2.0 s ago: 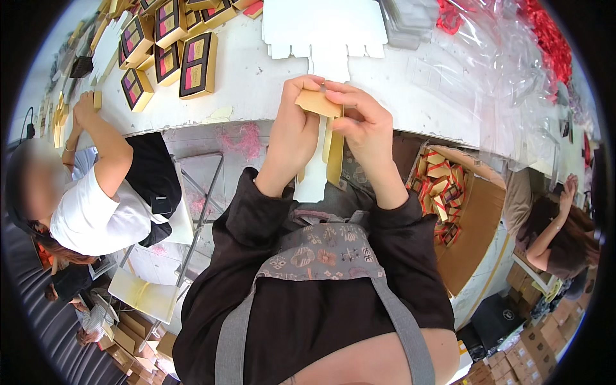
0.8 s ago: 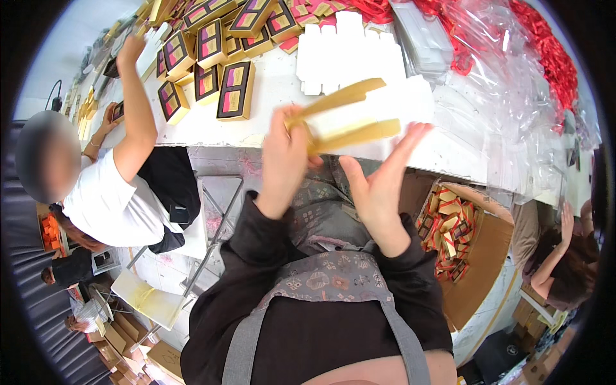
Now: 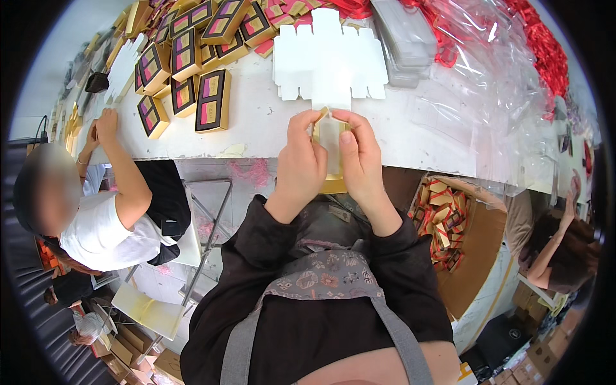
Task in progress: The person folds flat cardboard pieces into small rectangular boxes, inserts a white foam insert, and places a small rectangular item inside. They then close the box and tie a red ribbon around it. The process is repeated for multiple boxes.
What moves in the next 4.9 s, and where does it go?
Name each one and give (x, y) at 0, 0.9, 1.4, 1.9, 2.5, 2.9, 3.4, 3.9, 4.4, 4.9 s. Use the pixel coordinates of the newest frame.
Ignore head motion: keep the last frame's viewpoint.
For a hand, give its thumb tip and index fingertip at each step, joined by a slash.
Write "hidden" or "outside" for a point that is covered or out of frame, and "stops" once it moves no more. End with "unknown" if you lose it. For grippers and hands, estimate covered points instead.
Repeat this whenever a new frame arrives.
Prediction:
gold and white cardboard box: (330, 149) (337, 160) (332, 167) (334, 169) hidden hidden hidden hidden hidden hidden
gold and white cardboard box: (329, 62) (329, 62) (329, 62) (329, 62) (332, 59) (290, 86) (320, 121) (332, 144) (333, 142) (332, 150)
left hand: (318, 145)/(315, 117) (326, 138)/(334, 116) (324, 126)/(326, 120) (330, 130)/(337, 115) (217, 77)/(217, 69) (235, 98)/(263, 93) (289, 146)/(292, 122) (317, 144)/(313, 132) (319, 153)/(308, 108) (327, 160)/(307, 114)
right hand: (342, 129)/(338, 114) (351, 132)/(350, 122) (343, 126)/(349, 126) (346, 136)/(347, 127) (341, 114)/(341, 100) (332, 154)/(326, 136) (311, 186)/(312, 172) (361, 139)/(350, 119) (346, 147)/(353, 116) (349, 158)/(350, 117)

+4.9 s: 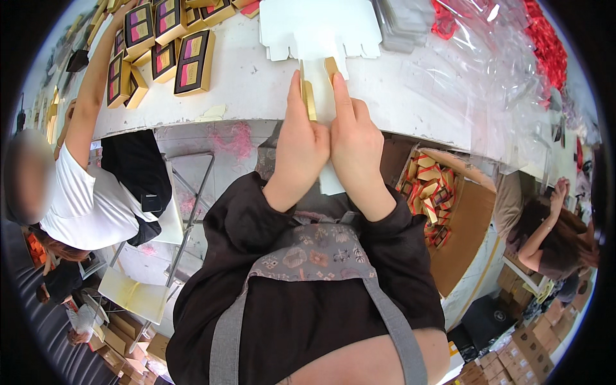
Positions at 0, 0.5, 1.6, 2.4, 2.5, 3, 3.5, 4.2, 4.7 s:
gold and white cardboard box: (321, 111) (324, 143) (318, 156) (302, 77) (296, 63) (321, 97) (322, 129) (322, 142) (319, 141)
left hand: (315, 121)/(295, 72) (311, 129)/(321, 88) (310, 138)/(326, 101) (256, 72)/(255, 40) (250, 85)/(242, 57) (301, 112)/(299, 53) (303, 121)/(311, 81) (310, 127)/(312, 96) (310, 107)/(312, 96)
right hand: (338, 121)/(341, 76) (341, 108)/(338, 101) (326, 119)/(333, 108) (328, 111)/(377, 61) (312, 132)/(379, 85) (336, 97)/(345, 63) (343, 99)/(331, 89) (332, 111)/(333, 101) (334, 117)/(340, 109)

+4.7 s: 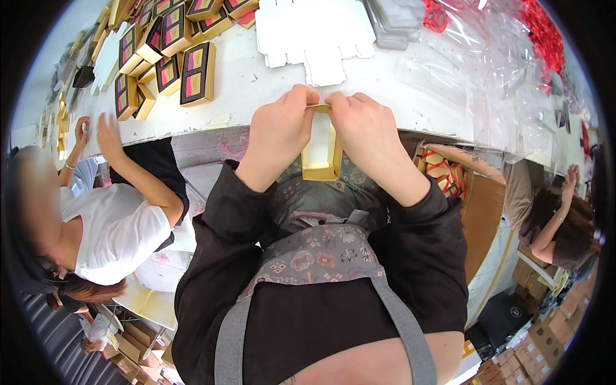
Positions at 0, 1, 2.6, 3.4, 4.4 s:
gold and white cardboard box: (321, 142) (115, 26) hidden hidden hidden
gold and white cardboard box: (315, 31) (307, 30) (326, 106) (322, 104) (322, 151)
left hand: (310, 110)/(310, 100) (81, 77)/(138, 38) (287, 108)/(290, 84) (316, 111)/(291, 68) (311, 138)/(313, 102)
right hand: (334, 118)/(339, 110) (314, 78)/(326, 47) (345, 85)/(344, 83) (333, 109)/(343, 73) (338, 107)/(341, 102)

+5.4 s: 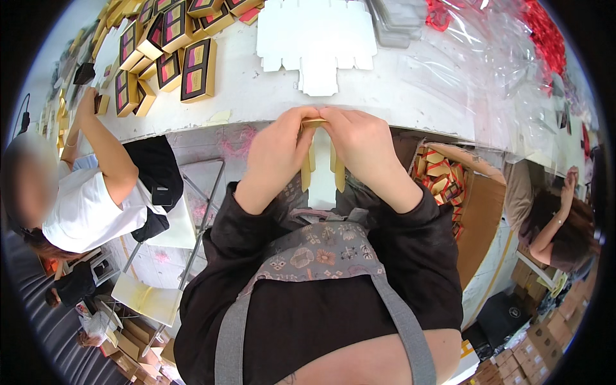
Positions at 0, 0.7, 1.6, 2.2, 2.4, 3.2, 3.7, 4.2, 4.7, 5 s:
gold and white cardboard box: (322, 159) (304, 80) (326, 151) (324, 158) (324, 158) (325, 138) (314, 105) (285, 93) (245, 85) (241, 103)
left hand: (304, 133)/(312, 109) (263, 88)/(263, 62) (311, 140)/(317, 105) (307, 143)/(311, 109) (311, 145)/(319, 111) (313, 104)/(312, 96) (288, 71)/(297, 55) (275, 111)/(259, 47) (173, 119)/(209, 54) (163, 122)/(197, 65)
right hand: (331, 131)/(327, 115) (338, 109)/(370, 67) (335, 106)/(338, 107) (331, 126)/(334, 116) (327, 132)/(325, 114) (335, 108)/(333, 96) (327, 80)/(329, 59) (345, 70)/(318, 57) (291, 113)/(319, 62) (270, 150)/(300, 84)

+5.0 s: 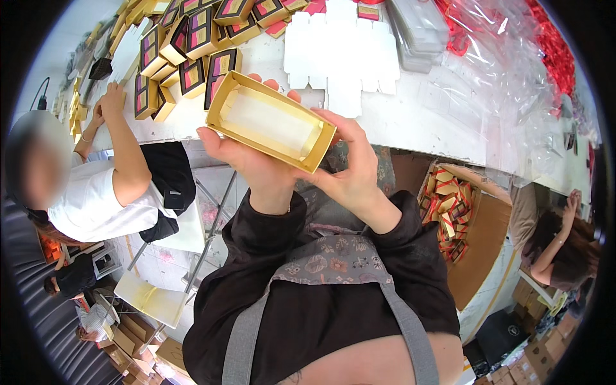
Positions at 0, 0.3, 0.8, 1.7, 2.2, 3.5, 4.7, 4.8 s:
gold and white cardboard box: (270, 122) (295, 127) hidden hidden hidden hidden hidden hidden
gold and white cardboard box: (342, 54) (342, 54) (336, 56) (332, 78) (355, 129) (352, 140) (350, 187) (353, 188)
left hand: (190, 133)/(226, 79) (253, 110)/(272, 73) (280, 78)/(262, 57) (277, 101)/(289, 78) (332, 131)/(319, 119) (328, 141)/(317, 89) (334, 164)/(352, 138) (336, 164)/(354, 137)
right hand: (295, 170)/(329, 109) (311, 174)/(329, 131) (373, 77)/(403, 56) (399, 97)/(398, 83) (378, 135)/(376, 106) (361, 145)/(376, 105) (359, 156)/(368, 141) (365, 155)/(369, 132)

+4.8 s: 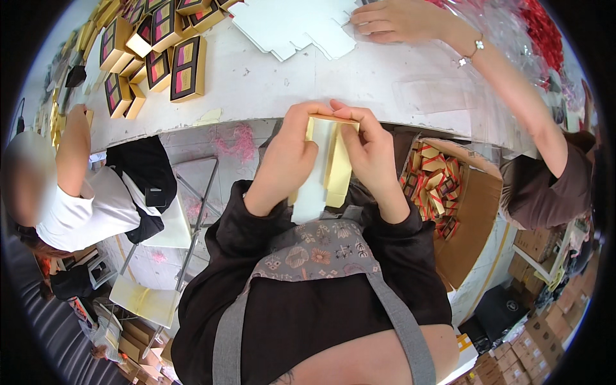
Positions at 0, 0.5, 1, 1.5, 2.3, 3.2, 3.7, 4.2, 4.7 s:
gold and white cardboard box: (322, 162) (322, 159) (317, 164) (304, 45) (320, 139) (314, 151) (322, 137) (294, 99) (278, 121)
left hand: (308, 141)/(324, 111) (309, 139)/(314, 112) (310, 134)/(318, 117) (260, 68)/(261, 32) (303, 125)/(312, 92) (299, 136)/(313, 106) (307, 101)/(305, 91) (246, 73)/(308, 74) (242, 83)/(277, 86)
right hand: (338, 129)/(340, 104) (342, 133)/(328, 107) (335, 128)/(337, 114) (332, 98)/(361, 54) (328, 106)/(329, 94) (327, 123)/(324, 108) (331, 108)/(329, 95) (303, 159)/(301, 139) (292, 170)/(272, 157)

